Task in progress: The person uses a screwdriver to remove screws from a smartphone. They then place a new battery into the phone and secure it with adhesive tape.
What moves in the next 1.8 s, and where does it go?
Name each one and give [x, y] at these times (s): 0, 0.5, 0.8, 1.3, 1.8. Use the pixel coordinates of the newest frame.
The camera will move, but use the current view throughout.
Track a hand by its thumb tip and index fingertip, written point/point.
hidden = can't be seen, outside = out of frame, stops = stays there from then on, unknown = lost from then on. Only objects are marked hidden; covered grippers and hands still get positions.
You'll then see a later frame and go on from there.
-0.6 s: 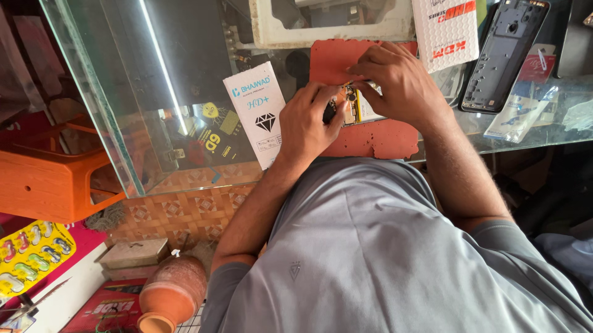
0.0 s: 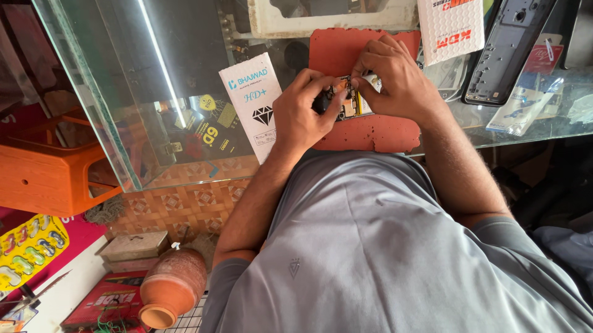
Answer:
right hand: [356, 83]/[361, 77] [364, 71]/[362, 62] [355, 78]/[358, 71] stops

